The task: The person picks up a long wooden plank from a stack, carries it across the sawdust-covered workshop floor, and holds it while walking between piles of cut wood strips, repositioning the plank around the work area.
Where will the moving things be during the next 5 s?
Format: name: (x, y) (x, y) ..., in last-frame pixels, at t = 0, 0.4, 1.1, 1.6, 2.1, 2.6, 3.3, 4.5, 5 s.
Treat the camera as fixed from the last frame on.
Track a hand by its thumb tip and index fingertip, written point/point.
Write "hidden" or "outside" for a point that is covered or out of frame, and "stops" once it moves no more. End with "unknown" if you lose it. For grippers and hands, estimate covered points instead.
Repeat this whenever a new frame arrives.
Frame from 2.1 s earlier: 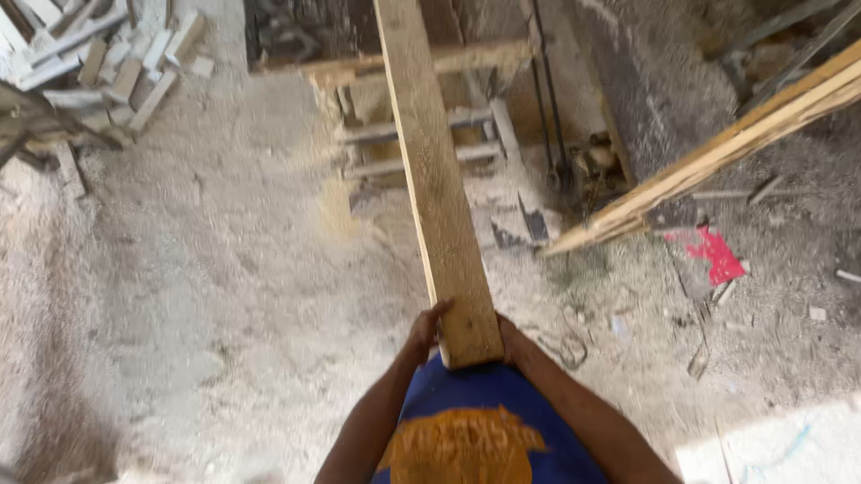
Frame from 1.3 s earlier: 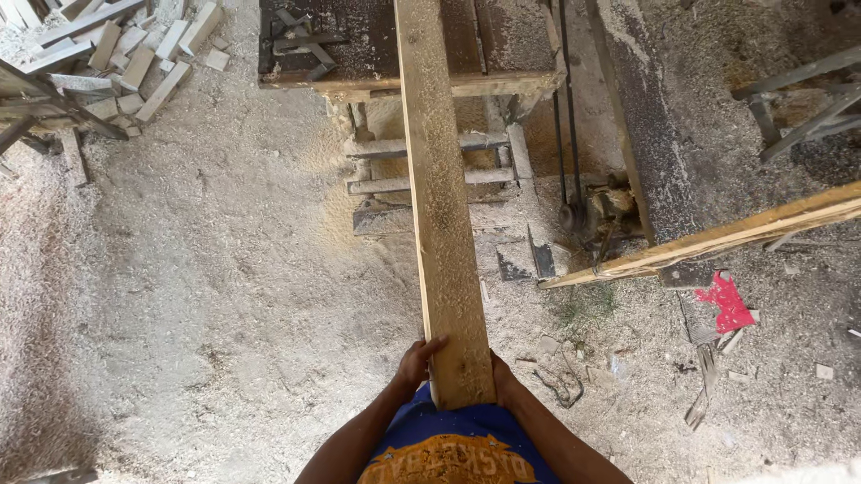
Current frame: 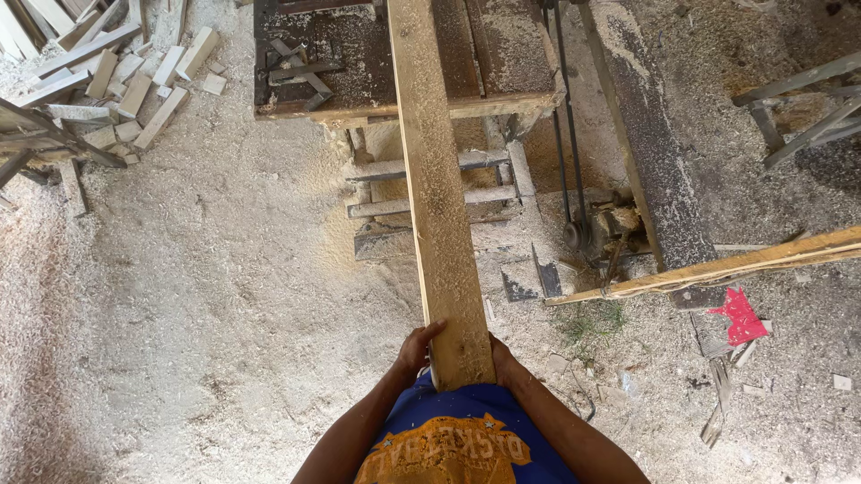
long wooden plank: (436, 188) (435, 174) (433, 163) (431, 153) (430, 137) (429, 129) (509, 110) stops
left hand: (439, 321)/(444, 334) (440, 309)/(444, 321) (437, 289)/(442, 305) (436, 272)/(441, 287) (434, 255)/(440, 268) (437, 239)/(444, 259) (283, 154)/(305, 177) outside outside
right hand: (478, 320)/(452, 330) (478, 309)/(450, 319) (474, 291)/(448, 303) (471, 275)/(448, 287) (469, 257)/(447, 270) (462, 241)/(443, 257) (321, 176)/(345, 182) outside outside

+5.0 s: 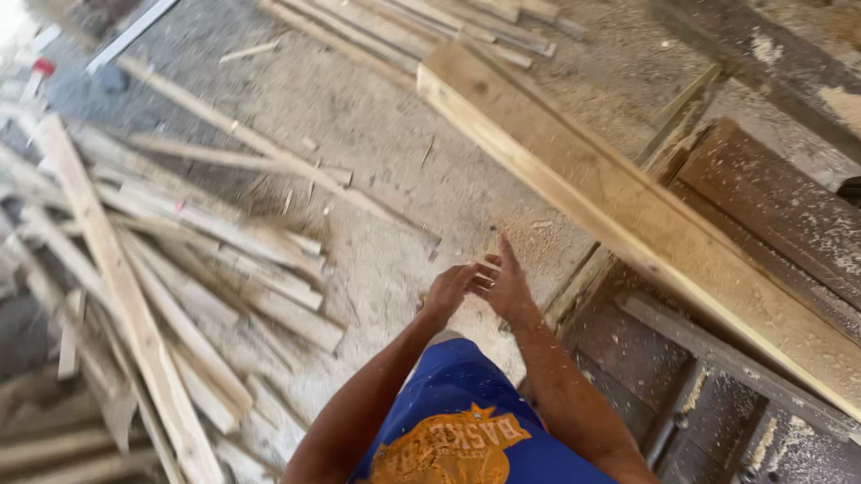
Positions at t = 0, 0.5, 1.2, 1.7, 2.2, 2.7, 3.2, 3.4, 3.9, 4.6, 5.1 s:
long wooden plank: (659, 235) (631, 194) (628, 216) (580, 201) (584, 192) (574, 189) (570, 188) (573, 185) (562, 173) (550, 158) (542, 152)
left hand: (471, 266)/(479, 272) (479, 121)/(476, 116) (499, 124)/(509, 120) (481, 125)/(479, 148) (479, 116)/(477, 145) (470, 114)/(465, 129) (463, 107)/(464, 136) (460, 102)/(463, 130) (454, 97)/(454, 118) (444, 88)/(446, 108) (440, 80)/(444, 103)
right hand: (508, 238)/(484, 259) (524, 139)/(498, 178) (496, 150)/(493, 150) (480, 153)/(491, 157) (479, 148)/(486, 157) (472, 144)/(477, 149) (464, 137)/(467, 140) (462, 136)/(464, 137) (452, 128)/(455, 130) (442, 115)/(445, 120) (435, 106)/(439, 113)

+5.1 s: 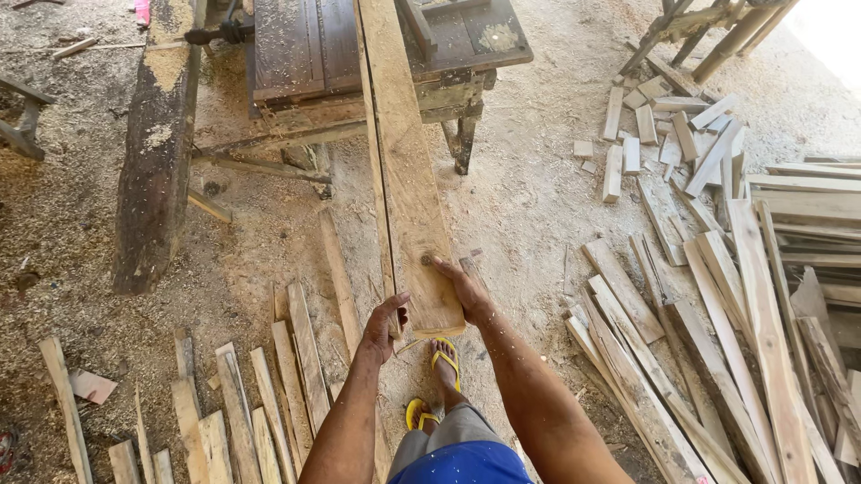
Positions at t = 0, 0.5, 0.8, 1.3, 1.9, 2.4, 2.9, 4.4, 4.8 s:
long wooden plank: (404, 145) (404, 152) (404, 157) (407, 169) (408, 184) (411, 195) (413, 203) (416, 232) (419, 232)
left hand: (405, 298)/(407, 299) (407, 307)/(409, 306) (408, 313)/(410, 310) (408, 324)/(409, 321) (410, 336)/(411, 332) (411, 348)/(412, 341) (413, 363)/(413, 355) (418, 405)/(417, 394) (419, 413)/(418, 398)
right hand: (438, 260)/(427, 274) (440, 269)/(429, 283) (441, 274)/(429, 287) (444, 286)/(431, 298) (447, 300)/(435, 308) (448, 314)/(435, 323) (452, 327)/(436, 338) (460, 367)/(444, 375) (463, 374)/(445, 383)

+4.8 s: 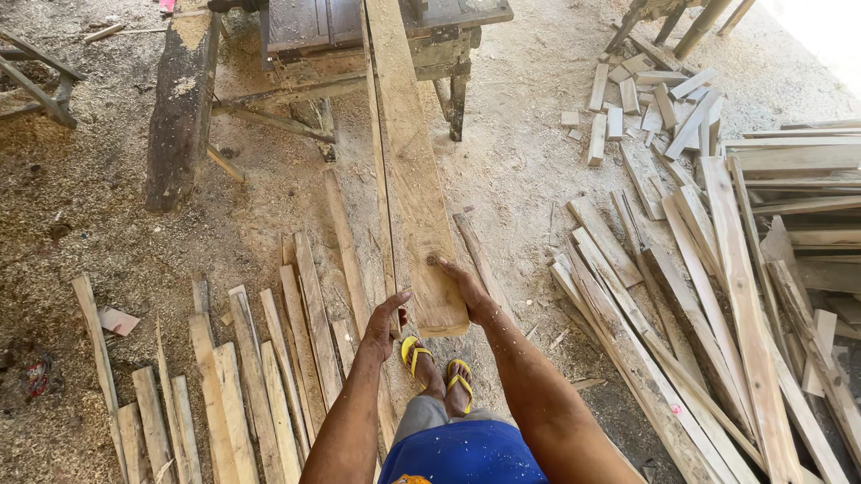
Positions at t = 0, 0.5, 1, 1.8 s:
long wooden plank: (406, 140) (408, 146) (411, 153) (411, 165)
left hand: (406, 297)/(407, 297) (403, 305)/(406, 302) (405, 314)/(406, 312) (407, 329)/(406, 325)
right hand: (443, 260)/(429, 276) (445, 268)/(430, 285) (447, 277)/(432, 292) (449, 293)/(433, 308)

